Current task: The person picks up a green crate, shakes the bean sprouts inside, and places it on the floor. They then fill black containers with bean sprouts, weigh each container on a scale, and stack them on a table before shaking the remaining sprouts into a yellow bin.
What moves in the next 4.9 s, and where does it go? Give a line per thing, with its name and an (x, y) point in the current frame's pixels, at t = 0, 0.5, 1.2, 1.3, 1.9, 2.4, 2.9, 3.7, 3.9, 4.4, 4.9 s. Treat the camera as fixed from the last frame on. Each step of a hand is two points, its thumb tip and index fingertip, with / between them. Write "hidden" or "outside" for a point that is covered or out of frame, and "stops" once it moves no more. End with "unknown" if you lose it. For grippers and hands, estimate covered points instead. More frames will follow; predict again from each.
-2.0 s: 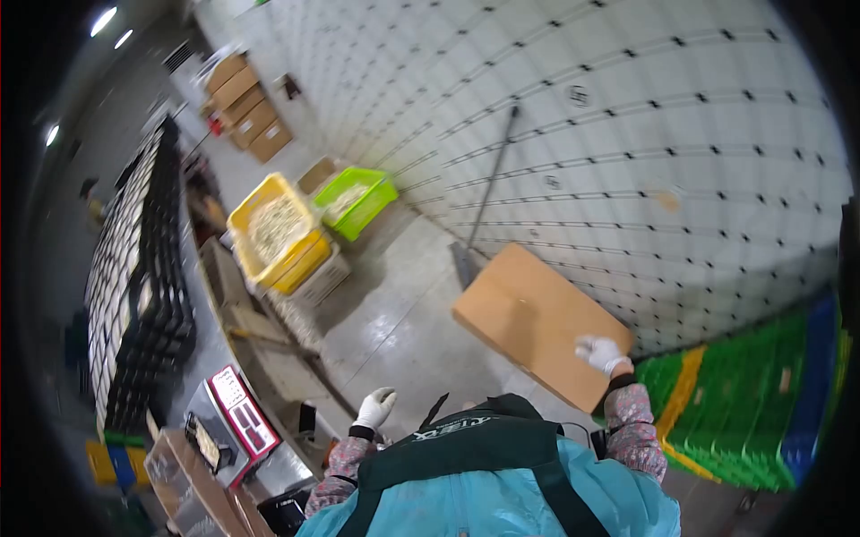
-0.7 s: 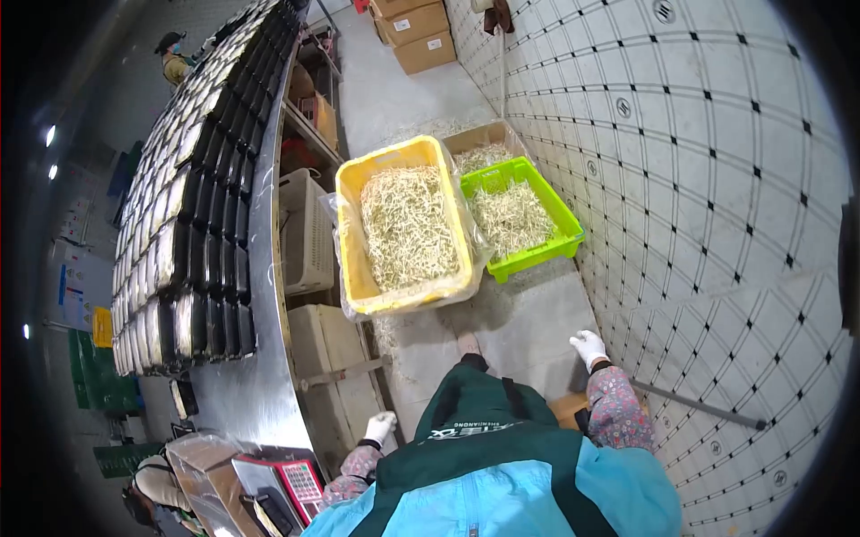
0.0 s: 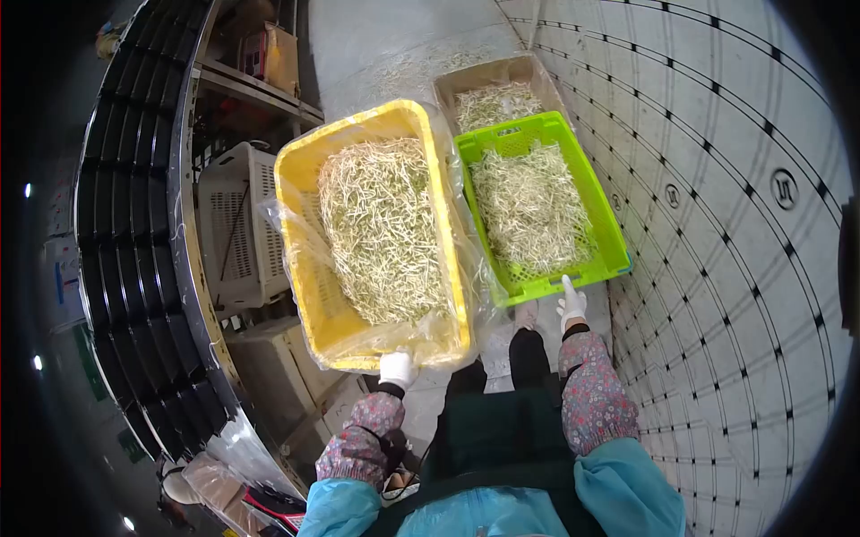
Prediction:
green plastic crate: (540, 208) (537, 212) (562, 257) (563, 258) (571, 247) (511, 152) (412, 291) (394, 312) (399, 223) (434, 211) (447, 206)
left hand: (419, 359)/(406, 354) (434, 372)/(424, 353) (533, 266)/(512, 236) (522, 266)/(490, 246) (524, 270)/(513, 263) (474, 315)/(438, 282) (471, 394)/(462, 387) (253, 376)/(273, 390) (239, 301)/(259, 311) (255, 275)/(269, 278) (268, 277)/(283, 282)
right hand: (563, 276)/(578, 290) (571, 269)/(566, 276) (621, 304)/(607, 318) (623, 305)/(609, 319) (641, 331)/(628, 352) (634, 297)/(623, 329) (530, 233)/(554, 252) (542, 236)/(544, 261) (569, 100)/(572, 137) (630, 103)/(620, 141) (637, 95)/(632, 138)

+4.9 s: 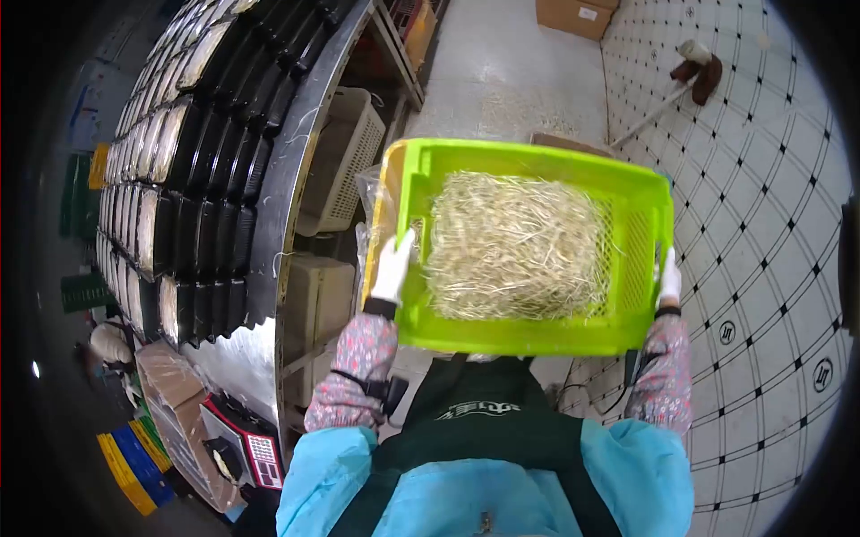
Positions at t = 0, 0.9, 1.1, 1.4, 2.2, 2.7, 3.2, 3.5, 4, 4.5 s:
green plastic crate: (532, 248) (535, 263) (493, 270) (525, 264) (454, 276) stops
left hand: (408, 236)/(410, 243) (399, 250)/(414, 265) (344, 261)/(368, 266) (377, 256)/(395, 265) (436, 307)/(423, 269) (450, 304)/(455, 300) (453, 248)/(439, 213) (424, 344)/(437, 331) (416, 338)/(428, 330) (413, 334)/(407, 315)
right hand: (673, 247)/(656, 267) (689, 260)/(665, 271) (652, 271)/(625, 287) (680, 270)/(657, 280) (510, 251)/(526, 224) (473, 278)/(476, 277) (462, 238)/(474, 214) (470, 349)/(457, 330) (477, 331)/(463, 317) (477, 331)/(469, 308)

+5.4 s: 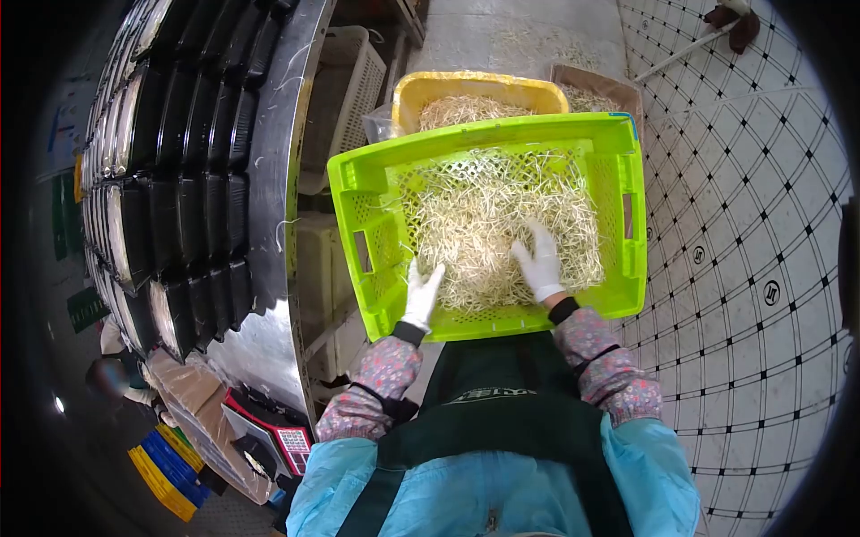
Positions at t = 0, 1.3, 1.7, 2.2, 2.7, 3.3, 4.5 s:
black plastic tray: hidden hidden hidden hidden hidden (291, 524) (256, 525)
handful of bean sprouts: hidden hidden (471, 250) (472, 250) (519, 274) (454, 252) (320, 296)
left hand: (444, 268)/(413, 256) (438, 303)/(449, 282) (441, 290)/(430, 270) (416, 299)/(419, 282) (389, 395)/(383, 376) (305, 504)/(304, 509) (275, 524)/(273, 527)
right hand: (512, 248)/(527, 219) (522, 247)/(525, 231) (473, 272)/(497, 217) (475, 271)/(485, 236) (508, 263)/(507, 244) (447, 257)/(460, 228) (321, 302)/(333, 277)

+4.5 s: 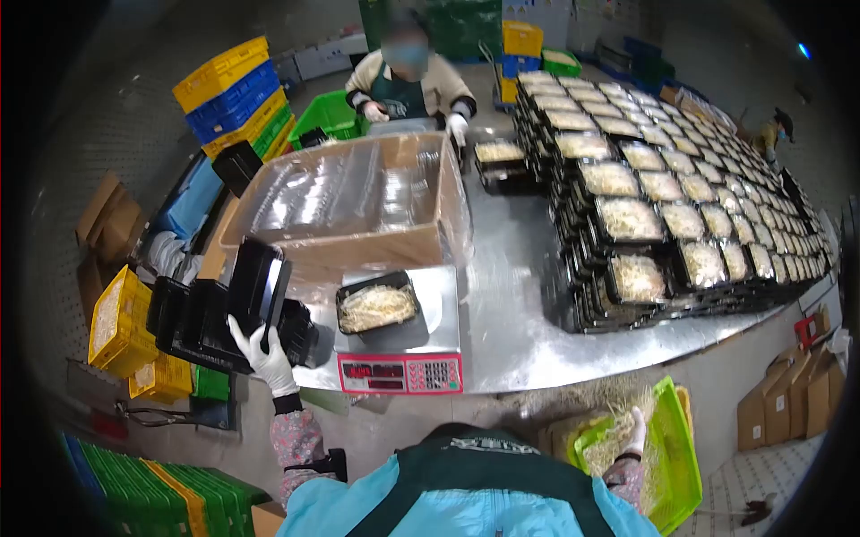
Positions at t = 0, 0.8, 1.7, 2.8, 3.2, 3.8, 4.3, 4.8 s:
black plastic tray: (258, 286) (528, 344) (529, 344) (514, 281) (524, 267) (506, 273) stops
black plastic tray: (294, 332) (294, 332) (294, 332) (294, 332) (294, 332) (294, 332) (284, 331) (316, 265)
handful of bean sprouts: (625, 403) (514, 346) (526, 339) (517, 284) (524, 270) (499, 275) stops
left hand: (272, 329)/(266, 327) (501, 370)/(504, 363) (519, 358)/(519, 335) (509, 305)/(502, 288) (507, 303)/(507, 286) (331, 375)/(321, 359) (295, 354)/(287, 347) (332, 308)/(326, 297)
right hand: (637, 410)/(630, 406) (525, 362)/(520, 327) (526, 348)/(537, 333) (566, 337)/(571, 320) (554, 335)/(557, 334) (497, 279)/(502, 261) (517, 295)/(517, 276) (564, 386)/(568, 376)

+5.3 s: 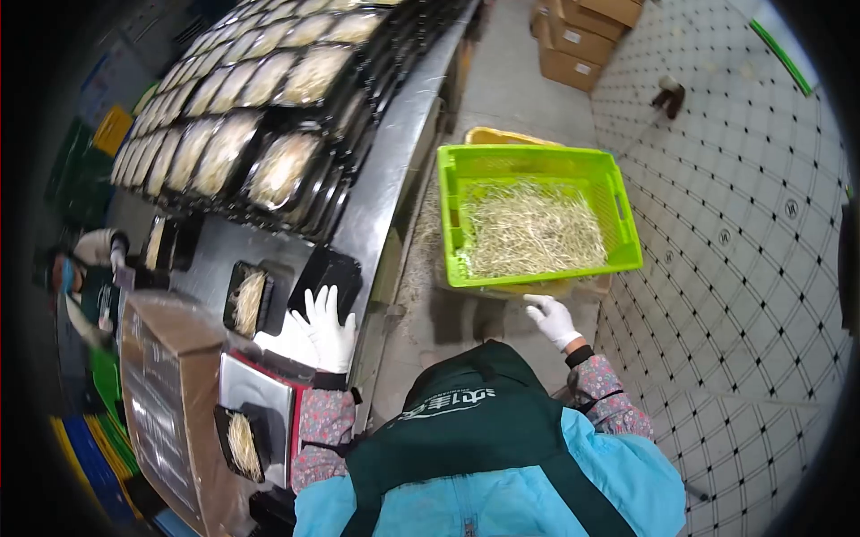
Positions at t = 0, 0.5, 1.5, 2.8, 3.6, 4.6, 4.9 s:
green plastic crate: (535, 217) (538, 216) (596, 200) (604, 183) (599, 169) (602, 186) (600, 178)
left hand: (348, 317)/(333, 289) (449, 235)/(420, 238) (519, 197)/(511, 205) (529, 176)/(520, 187) (520, 174)/(513, 185) (518, 186)/(510, 201) (481, 178)/(488, 194)
right hand: (528, 309)/(528, 297) (627, 239)/(645, 229) (679, 215)/(677, 226) (683, 207)/(679, 219) (686, 187)/(678, 201) (692, 199)/(681, 218) (695, 210)/(679, 221)

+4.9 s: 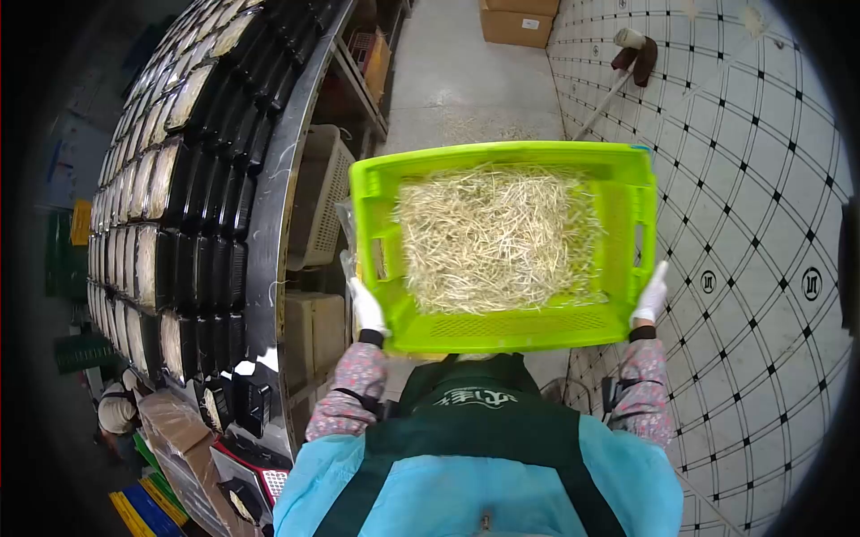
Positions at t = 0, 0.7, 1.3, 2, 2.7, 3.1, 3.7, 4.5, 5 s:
green plastic crate: (503, 247) (463, 242) (486, 252) (438, 279) stops
left hand: (346, 282)/(368, 284) (301, 270)/(339, 272) (356, 286)/(366, 288) (363, 321)/(335, 304) (393, 279)/(369, 276) (429, 246)/(420, 217) (407, 300)/(413, 284) (408, 313)/(409, 284) (402, 316)/(393, 272)
right hand: (664, 263)/(638, 275) (620, 248)/(604, 268) (642, 237)/(620, 252) (550, 271)/(562, 256) (495, 259)/(517, 246) (478, 234)/(488, 218) (442, 288)/(432, 273) (451, 309)/(429, 293) (474, 288)/(473, 253)

